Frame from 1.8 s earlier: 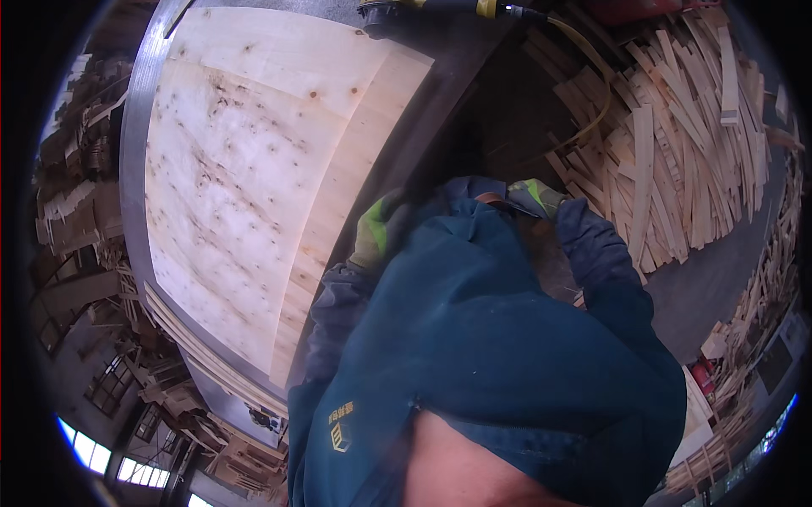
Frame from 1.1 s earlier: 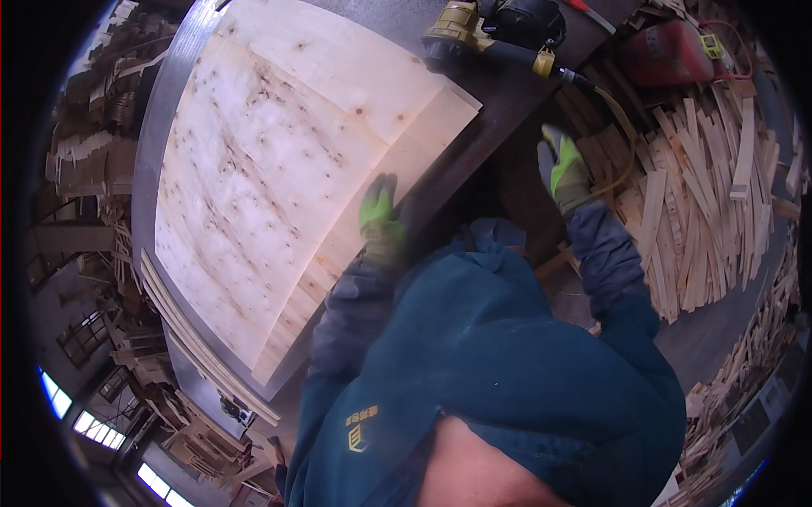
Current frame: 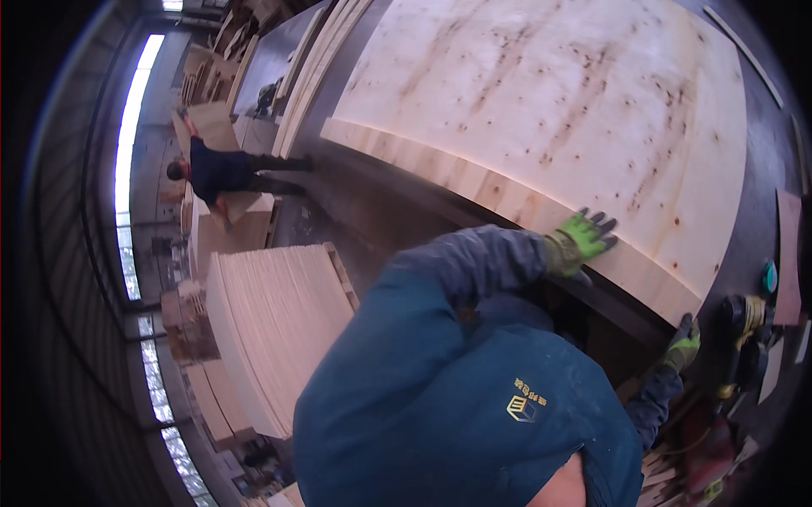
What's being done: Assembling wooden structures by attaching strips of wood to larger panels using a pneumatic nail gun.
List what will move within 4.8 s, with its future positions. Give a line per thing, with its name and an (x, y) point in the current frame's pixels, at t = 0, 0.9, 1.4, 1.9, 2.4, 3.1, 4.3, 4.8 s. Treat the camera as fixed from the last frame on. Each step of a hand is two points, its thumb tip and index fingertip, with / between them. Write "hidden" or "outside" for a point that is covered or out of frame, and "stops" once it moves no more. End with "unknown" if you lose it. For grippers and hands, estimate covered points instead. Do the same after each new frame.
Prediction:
long wooden strip: (527, 205) (514, 186) (516, 189) (519, 196) (505, 213) (609, 257) (637, 278) (628, 273)
left hand: (587, 280)/(614, 233) (496, 178)/(502, 159) (508, 198)/(515, 156) (480, 199)/(501, 166) (441, 202)/(460, 169) (645, 322)/(677, 303) (654, 323)/(684, 312) (651, 323)/(680, 306)
right hand: (693, 313)/(699, 314) (719, 311)/(729, 298) (714, 315)/(716, 315) (695, 337)/(697, 331) (673, 315)/(676, 315) (660, 329)/(649, 330) (675, 338)/(675, 339) (679, 366)/(674, 354)

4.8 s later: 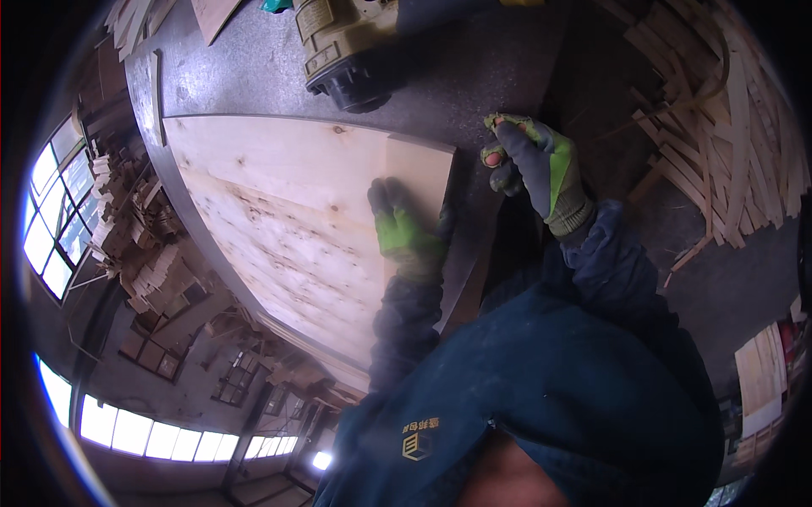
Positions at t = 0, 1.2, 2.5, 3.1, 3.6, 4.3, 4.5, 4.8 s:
yellow pneumatic nail gun: (374, 32) (333, 4) (552, 391) (531, 407) (443, 443) outside outside (446, 497)
long wooden strip: (393, 266) (370, 320) (532, 214) stops
left hand: (451, 200)/(394, 176) (437, 211)/(369, 194) (403, 361)/(370, 353) (404, 358)/(375, 348) (406, 368)/(374, 361) (414, 448)/(377, 441) (386, 453)/(361, 445) (363, 426)/(341, 417)
right hand: (501, 124)/(493, 125) (371, 14)/outside (551, 397)/(558, 382) (528, 409)/(534, 395) (445, 449)/(446, 439) outside outside/(432, 506) (447, 506)/(449, 494)

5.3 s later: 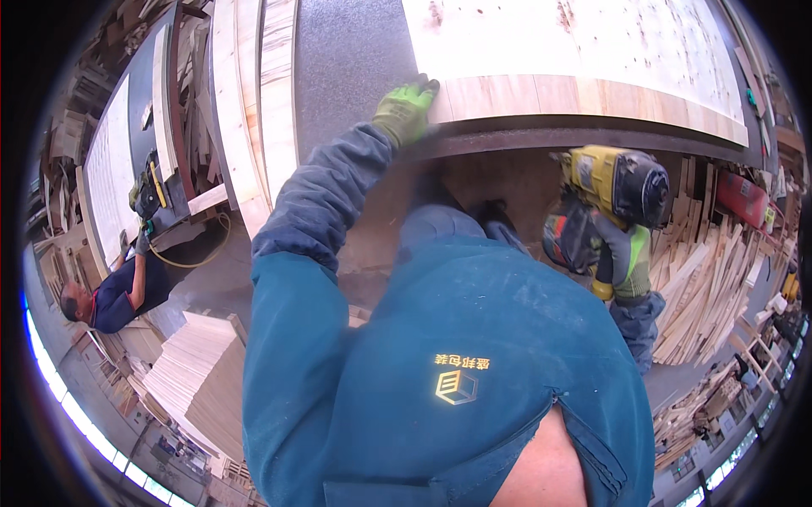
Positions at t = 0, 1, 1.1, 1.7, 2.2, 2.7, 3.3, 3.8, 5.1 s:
yellow pneumatic nail gun: (603, 203) (615, 235) (636, 262) (686, 282) (750, 273) (745, 299) (774, 244) (773, 233) (783, 192)
left hand: (440, 125)/(437, 80) (535, 200)/(535, 157) (550, 164)/(541, 125) (614, 188)/(614, 149) (626, 182)/(634, 146) (674, 169)/(671, 148) (757, 178)/(762, 166) (755, 178)/(759, 165) (780, 234)/(788, 214)
right hand: (603, 212)/(601, 204) (627, 277)/(621, 269) (644, 304)/(646, 289) (706, 334)/(706, 325) (778, 307)/(773, 306) (772, 325)/(773, 315) (799, 249)/(796, 244) (796, 240)/(794, 236) (796, 221)/(797, 215)

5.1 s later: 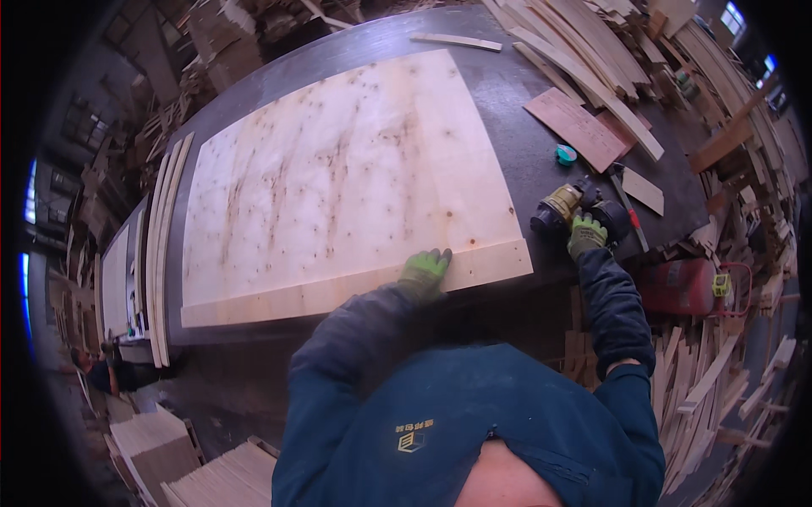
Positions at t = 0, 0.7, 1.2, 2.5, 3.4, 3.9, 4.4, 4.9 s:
large plywood panel: (330, 190) (322, 224) (288, 230) (368, 152) (343, 196) stops
long wooden strip: (349, 290) (300, 339) (265, 325) (298, 249) (280, 310) stops
short wooden strip: (590, 86) (590, 86) (590, 86) (590, 86) (558, 80) (454, 240) stops
left hand: (450, 292)/(453, 250) (350, 348)/(337, 349) (316, 305)/(326, 309) (403, 342)/(394, 360) (429, 353)/(427, 357) (370, 394)/(369, 407) (389, 333)/(362, 346) (431, 286)/(398, 265)
right hand: (578, 231)/(581, 217) (517, 281)/(512, 290) (542, 259)/(537, 261) (656, 139)/(661, 139) (618, 115)/(625, 91) (539, 157)/(501, 128) (487, 158)/(441, 148) (487, 162)/(445, 151)

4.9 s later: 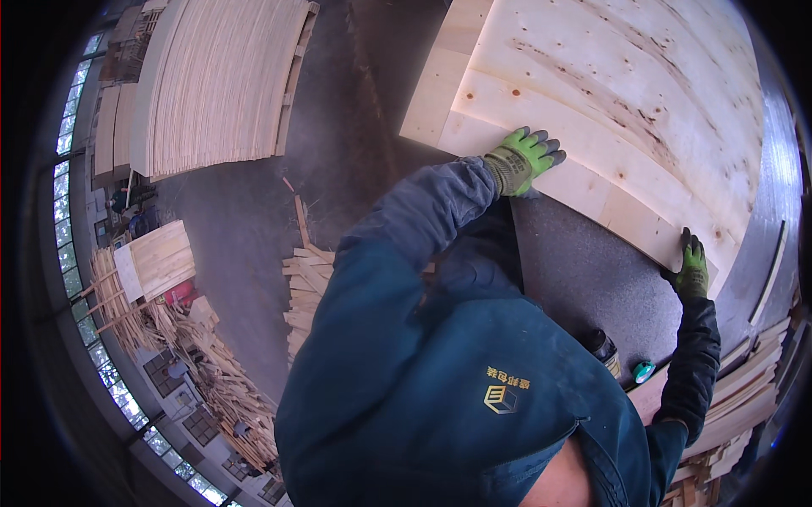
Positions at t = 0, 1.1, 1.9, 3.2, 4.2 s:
short wooden strip: (590, 196) (676, 234) (686, 252) (693, 250) (706, 284)
short wooden strip with brown band: hidden (718, 412) (737, 401) (756, 256) (754, 273)
left hand: (541, 193)/(567, 152) (672, 276)/(700, 253) (677, 272)/(704, 257) (681, 273)/(706, 257) (723, 283)/(728, 286)
right hand: (673, 274)/(696, 228) (640, 435)/(644, 440) (677, 402)/(683, 417) (715, 289)/(713, 292) (704, 296)/(705, 302)

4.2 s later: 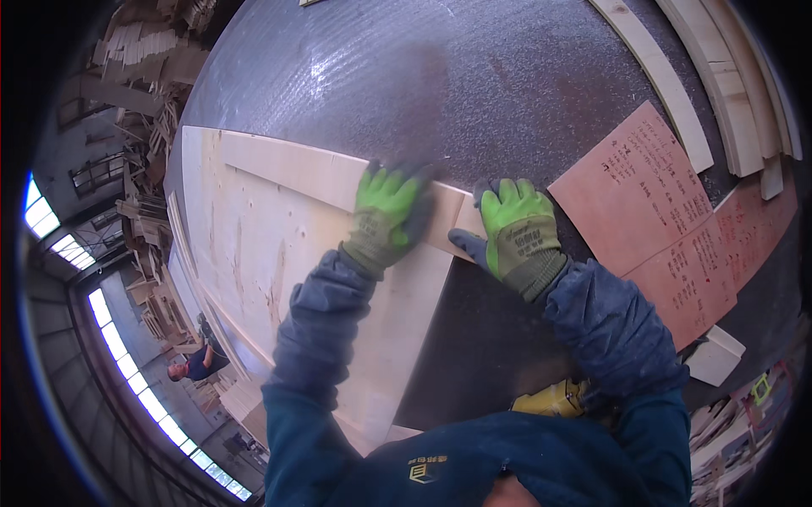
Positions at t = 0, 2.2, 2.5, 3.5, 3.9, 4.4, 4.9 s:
short wooden strip: (400, 336) (371, 350) (379, 349) (395, 316) stops
short wooden strip with brown band: (336, 180) (279, 209) (277, 212) (320, 184) (328, 169) (334, 174) (346, 181)
left hand: (426, 194)/(430, 165) (417, 287)/(385, 255) (418, 288)/(386, 257) (315, 140)/(317, 136) (311, 130)/(315, 136) stops
right hand: (465, 237)/(491, 201) (432, 192)/(460, 182) (432, 192)/(467, 182) (436, 200)/(460, 195) (436, 198)/(457, 193) (436, 202)/(456, 196) (447, 214)/(471, 200)

